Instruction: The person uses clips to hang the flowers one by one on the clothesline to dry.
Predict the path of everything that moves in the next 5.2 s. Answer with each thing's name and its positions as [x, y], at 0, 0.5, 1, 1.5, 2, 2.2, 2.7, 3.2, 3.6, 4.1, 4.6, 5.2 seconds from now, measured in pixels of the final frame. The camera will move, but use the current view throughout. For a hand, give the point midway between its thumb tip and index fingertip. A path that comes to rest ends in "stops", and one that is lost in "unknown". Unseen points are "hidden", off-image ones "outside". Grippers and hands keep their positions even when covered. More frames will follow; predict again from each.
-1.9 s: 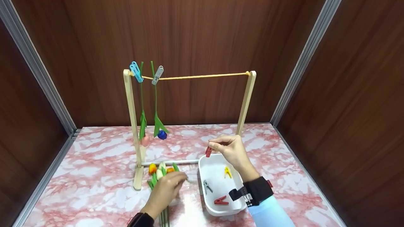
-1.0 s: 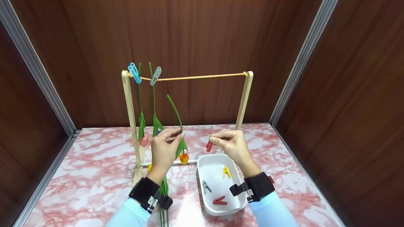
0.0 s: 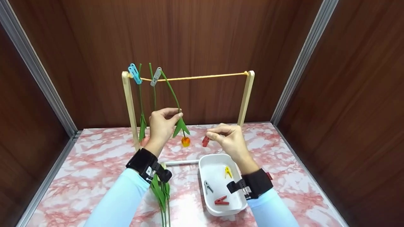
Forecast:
red clothespin: [206, 141] [201, 111] [183, 69] [176, 72] [175, 77] stops
left hand: [185, 111] [186, 110] [186, 107] [185, 106] [183, 107] [183, 107] [182, 106] [181, 107] [178, 107] [166, 117] [171, 155] [189, 185]
right hand: [210, 131] [207, 102] [189, 57] [180, 59] [176, 65] [176, 67] [176, 66] [179, 62] [188, 63] [215, 94] [222, 157] [226, 192]

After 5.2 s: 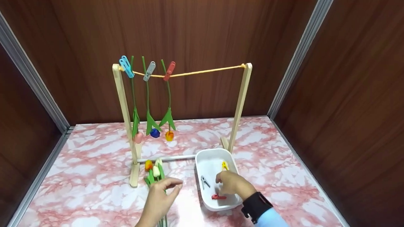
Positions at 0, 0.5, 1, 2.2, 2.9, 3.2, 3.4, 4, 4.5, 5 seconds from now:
red clothespin: [218, 197] [217, 196] [217, 184] [198, 163] [193, 161] [190, 160] [191, 158] [205, 153] [205, 156] [206, 160]
orange tulip with straight stem: [150, 180] [150, 180] [150, 180] [150, 180] [150, 180] [150, 180] [150, 180] [150, 180] [150, 180] [150, 189]
left hand: [186, 181] [189, 187] [189, 185] [200, 163] [198, 164] [196, 164] [194, 163] [167, 168] [165, 198] [167, 209]
right hand: [223, 187] [226, 192] [223, 182] [201, 160] [194, 159] [191, 159] [192, 156] [208, 143] [209, 146] [209, 150]

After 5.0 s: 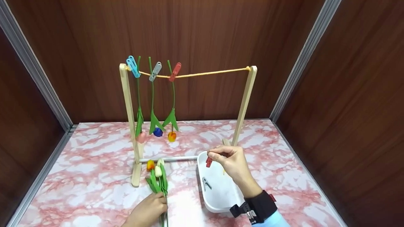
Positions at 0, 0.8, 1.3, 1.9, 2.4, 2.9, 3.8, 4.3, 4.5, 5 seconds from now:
red clothespin: [209, 161] [209, 162] [210, 159] [216, 144] [215, 95] [205, 67] [195, 69] [191, 75] stops
orange tulip with straight stem: [155, 188] [160, 189] [158, 166] [181, 119] [192, 108] [191, 101] stops
left hand: [169, 209] [170, 190] [165, 158] [184, 110] [195, 98] [194, 91] stops
right hand: [212, 151] [212, 152] [214, 149] [220, 133] [221, 83] [211, 54] [200, 56] [195, 62] stops

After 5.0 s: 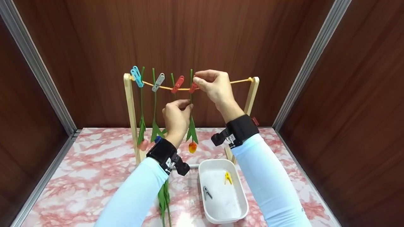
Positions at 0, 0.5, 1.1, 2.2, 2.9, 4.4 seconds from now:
gray clothespin: [207, 192] [207, 192] [207, 192] [207, 192] [206, 191] [191, 176]
left hand: [195, 100] [193, 101] [189, 103] [175, 158] [186, 176] [191, 175]
right hand: [198, 75] [196, 78] [203, 74] [218, 162] [212, 188] [196, 173]

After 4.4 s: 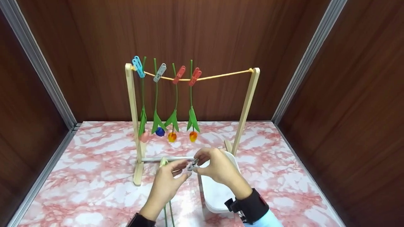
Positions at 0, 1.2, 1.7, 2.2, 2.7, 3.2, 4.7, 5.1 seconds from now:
gray clothespin: [193, 165] [192, 162] [193, 160] [197, 160] [200, 160] [201, 162] [210, 158] [214, 156]
white tulip: [165, 209] [165, 209] [165, 209] [165, 209] [165, 209] [164, 191] [166, 167] [183, 145]
left hand: [192, 165] [198, 165] [198, 164] [186, 166] [167, 191] [171, 211] [168, 162] [181, 144]
right hand: [197, 163] [193, 159] [193, 159] [199, 150] [203, 148] [203, 151] [213, 148] [219, 145]

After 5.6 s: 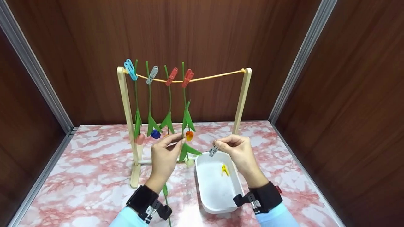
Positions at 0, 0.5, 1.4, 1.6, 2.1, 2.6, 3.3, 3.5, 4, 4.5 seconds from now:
gray clothespin: [214, 150] [227, 101] [207, 71] [205, 74] [205, 77] stops
white tulip: [183, 136] [199, 109] [202, 98] [202, 98] stops
left hand: [188, 134] [203, 107] [206, 96] [206, 97] [206, 97] [206, 96] [202, 96] [200, 98] [185, 107] [166, 128]
right hand: [220, 140] [235, 91] [211, 60] [208, 64] [209, 65] [206, 68] [205, 68] [207, 66] [226, 80] [228, 137]

